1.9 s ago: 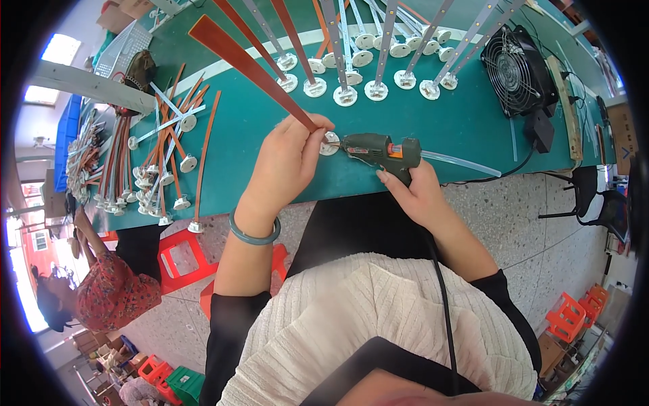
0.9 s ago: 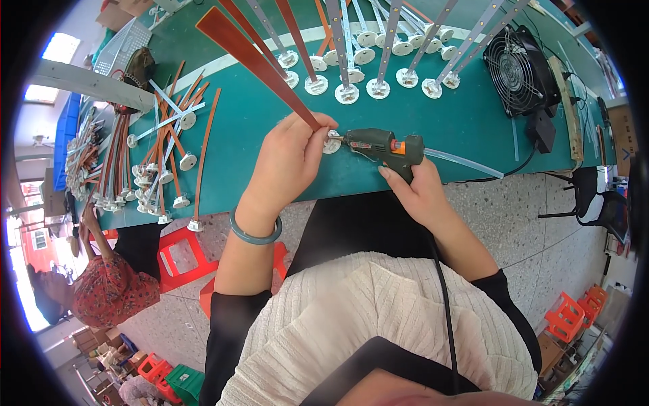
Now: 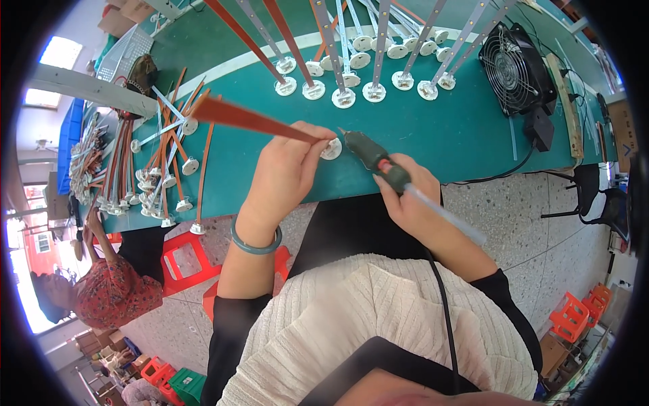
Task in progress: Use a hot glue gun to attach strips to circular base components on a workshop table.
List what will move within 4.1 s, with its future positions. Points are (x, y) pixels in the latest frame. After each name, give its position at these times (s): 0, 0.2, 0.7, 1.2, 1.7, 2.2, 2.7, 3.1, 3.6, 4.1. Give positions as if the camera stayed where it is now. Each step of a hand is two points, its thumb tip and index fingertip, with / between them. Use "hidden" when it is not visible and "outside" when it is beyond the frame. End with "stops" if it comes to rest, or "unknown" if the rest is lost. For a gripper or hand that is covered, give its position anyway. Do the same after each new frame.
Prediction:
dark green hot glue gun: (376, 159) (403, 141) (408, 140) (411, 134) (411, 136) (418, 140) (419, 142) (419, 143) (420, 144) (412, 147)
orange-backed LED strip with round white base: (266, 124) (206, 92) (242, 47) (259, 58) (251, 55) stops
orange-backed LED strip with round white base: (171, 107) (171, 107) (171, 107) (171, 107) (171, 107) (171, 107) (152, 101) (64, 158) (33, 258) (241, 94)
left hand: (318, 139)/(326, 132) (278, 108)/(282, 100) (280, 84)/(284, 71) (283, 82)/(285, 72) (298, 125)/(289, 105) (156, 151)/(157, 157) (138, 119)/(138, 117) (80, 146)/(78, 138) (33, 238)/(34, 236) (277, 121)/(274, 109)
right hand: (381, 177)/(385, 160) (398, 168)/(390, 156) (404, 166)/(392, 154) (404, 160)/(394, 144) (404, 164)/(394, 148) (414, 164)/(406, 143) (415, 166)/(405, 144) (414, 169)/(403, 150) (418, 167)/(407, 143) (411, 171)/(400, 150)

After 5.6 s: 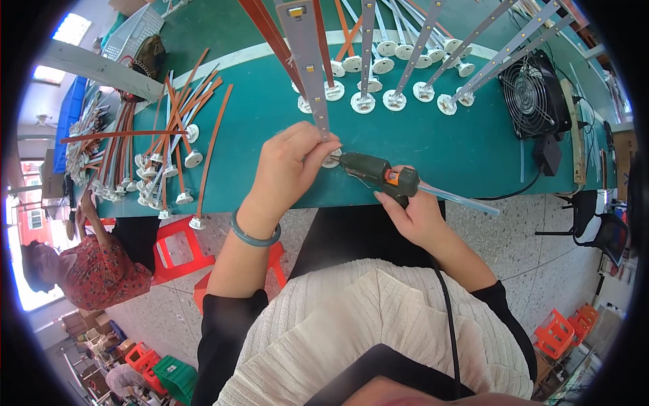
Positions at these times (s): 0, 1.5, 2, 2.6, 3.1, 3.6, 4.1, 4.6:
dark green hot glue gun: (379, 174) (388, 169) (388, 169) (388, 168) (387, 169) (420, 153) (420, 152) (419, 146)
orange-backed LED strip with round white base: (310, 73) (271, 101) (269, 94) (267, 100) (271, 105) (181, 81) (237, 37) (234, 34)
left hand: (332, 144)/(328, 142) (327, 147)/(339, 140) (322, 144)/(340, 135) (323, 145)/(339, 137) (323, 146)/(340, 137) (252, 97)/(257, 85) (259, 62)/(263, 55) (264, 71)/(252, 49)
right hand: (380, 195)/(386, 177) (388, 192)/(390, 178) (387, 192)/(388, 172) (388, 192)/(389, 174) (390, 193)/(390, 174) (424, 179)/(409, 160) stops

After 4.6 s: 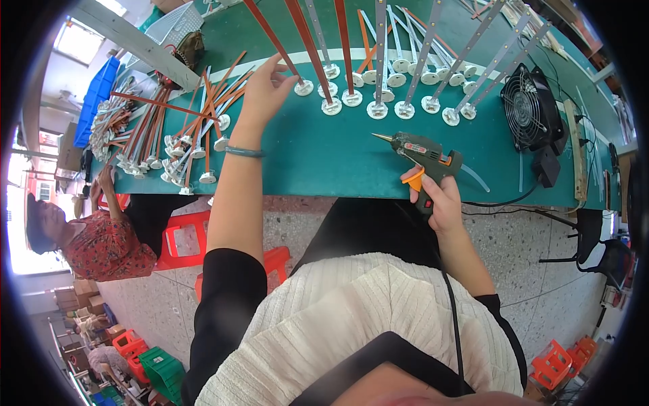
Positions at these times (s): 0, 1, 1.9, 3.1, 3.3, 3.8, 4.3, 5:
dark green hot glue gun: (426, 156) (449, 164) (464, 169) stops
orange-backed LED strip with round white base: (274, 41) (216, 52) (346, 84) (331, 51) (256, 45) (265, 46) (274, 39) (185, 82)
left hand: (295, 77)/(286, 57) (261, 75)/(258, 74) (342, 164)/(345, 159) (280, 198)/(276, 165) (147, 242)/(158, 248) (249, 190)/(233, 164) (177, 196)/(180, 203) (237, 170)/(231, 153)
right hand: (425, 175)/(415, 161) (455, 171)/(446, 173) (320, 127)/(321, 120) (298, 73)/(280, 71) (241, 74)/(240, 67) (250, 52)/(253, 43) (263, 44)/(267, 35) (191, 70)/outside

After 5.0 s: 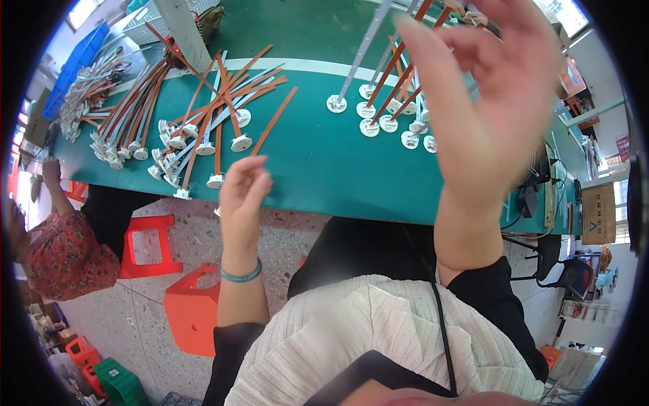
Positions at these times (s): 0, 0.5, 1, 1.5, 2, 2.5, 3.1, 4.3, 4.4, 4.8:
dark green hot glue gun: (472, 200) (472, 200) (472, 200) (472, 200) (472, 200) (472, 200) (471, 193) (432, 185) stops
orange-backed LED strip with round white base: (361, 51) (347, 40) (367, 31) (389, 46) stops
orange-backed LED strip with round white base: (195, 71) (195, 71) (195, 71) (195, 79) (242, 70) (425, 113) (446, 114) stops
left hand: (268, 174)/(261, 153) (332, 113)/(323, 76) (344, 102)/(329, 71) (225, 103)/(202, 98) (262, 88)/(266, 80) (396, 149)/(400, 144) (403, 152)/(404, 148) unknown
right hand: (404, 50)/outside (500, 372)/(486, 352) (536, 348)/(517, 335) (569, 321)/(564, 335) (564, 336)/(560, 350) (522, 326)/(516, 324) (459, 218)/(466, 201) (423, 207)/(433, 191) stops

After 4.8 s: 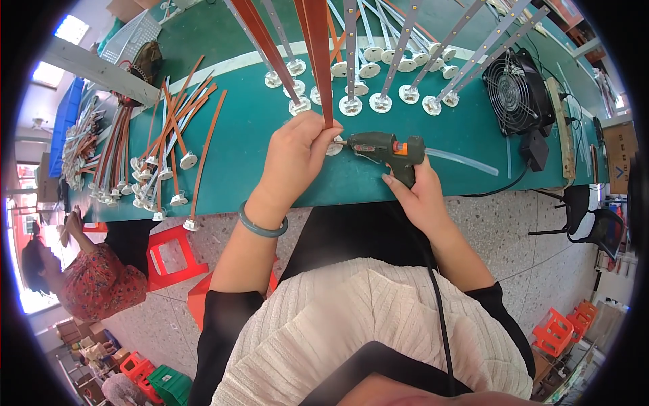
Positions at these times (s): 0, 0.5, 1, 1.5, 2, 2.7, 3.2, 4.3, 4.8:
dark green hot glue gun: (387, 150) (394, 154) (387, 156) (389, 156) (386, 162) (423, 145) (424, 136) (424, 148) (366, 169)
orange-backed LED strip with round white base: (321, 69) (299, 80) (318, 76) (311, 80) (313, 90) (178, 102) (218, 51) (236, 66) (236, 66)
orange-backed LED strip with round white base: hidden hidden hidden hidden hidden hidden hidden (206, 123) (292, 79)
left hand: (337, 130)/(333, 128) (326, 133)/(335, 127) (327, 135)/(339, 130) (328, 138)/(337, 134) (327, 138)/(336, 134) (252, 116)/(262, 102) (262, 84)/(267, 73) (272, 148)/(276, 144) (316, 144)/(312, 140)
right hand: (388, 177)/(397, 155) (393, 185)/(397, 153) (388, 183)/(394, 159) (387, 183)/(394, 160) (387, 188)/(396, 166) (415, 181)/(413, 150) (420, 172)/(419, 142) (423, 176)/(418, 149) (371, 192)/(370, 168)

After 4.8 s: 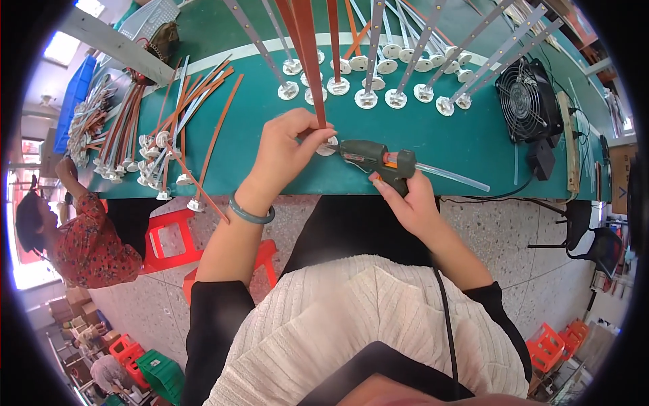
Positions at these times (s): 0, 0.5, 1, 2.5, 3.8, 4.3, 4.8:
orange-backed LED strip with round white base: (311, 66) (315, 71) (314, 70) (290, 72) (292, 71) hidden hidden

